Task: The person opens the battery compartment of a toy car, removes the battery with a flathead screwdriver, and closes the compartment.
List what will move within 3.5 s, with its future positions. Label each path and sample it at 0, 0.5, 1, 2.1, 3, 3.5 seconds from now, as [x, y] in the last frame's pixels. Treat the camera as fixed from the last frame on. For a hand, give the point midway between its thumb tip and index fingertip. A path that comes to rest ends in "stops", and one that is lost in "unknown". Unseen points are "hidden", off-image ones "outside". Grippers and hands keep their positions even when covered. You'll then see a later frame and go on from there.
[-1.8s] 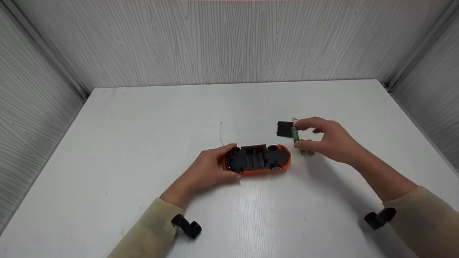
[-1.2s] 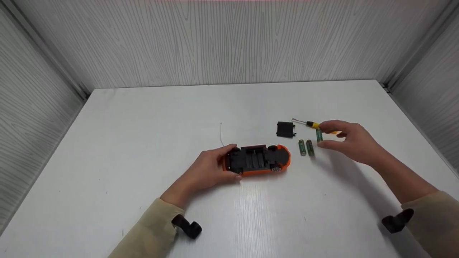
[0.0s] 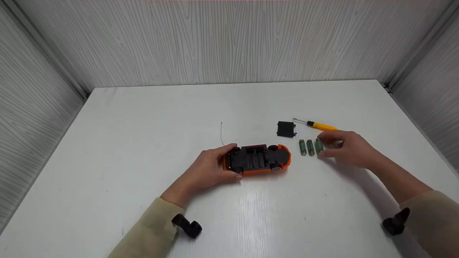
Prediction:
right hand: [314, 143] [313, 144] [313, 144] [313, 141] [292, 126] [287, 126]

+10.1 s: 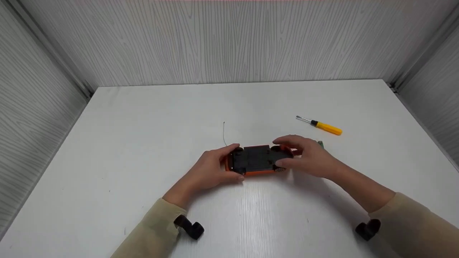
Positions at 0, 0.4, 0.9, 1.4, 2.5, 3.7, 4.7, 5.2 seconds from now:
orange toy car: [259, 160] [259, 160] [259, 160] [258, 160] [258, 161] [259, 152] [260, 146] [260, 141]
black battery compartment cover: [257, 158] [257, 158] [257, 158] [257, 158] [257, 159] [256, 148] hidden hidden
left hand: [239, 157] [239, 157] [239, 156] [236, 157] [229, 160] [224, 150] [223, 142] [223, 137]
right hand: [272, 150] [284, 154] [281, 157] [280, 159] [281, 159] [288, 149] [293, 140] [291, 137]

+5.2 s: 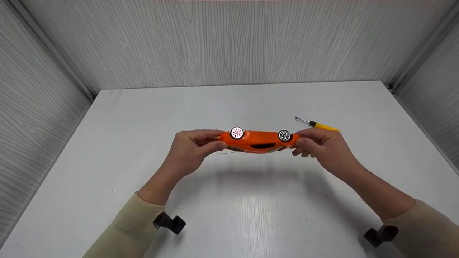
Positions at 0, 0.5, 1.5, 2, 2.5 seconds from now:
orange toy car: [259, 141] [257, 140] [255, 147] [253, 151] [253, 151]
right hand: [290, 137] [287, 136] [280, 142] [276, 147] [275, 147]

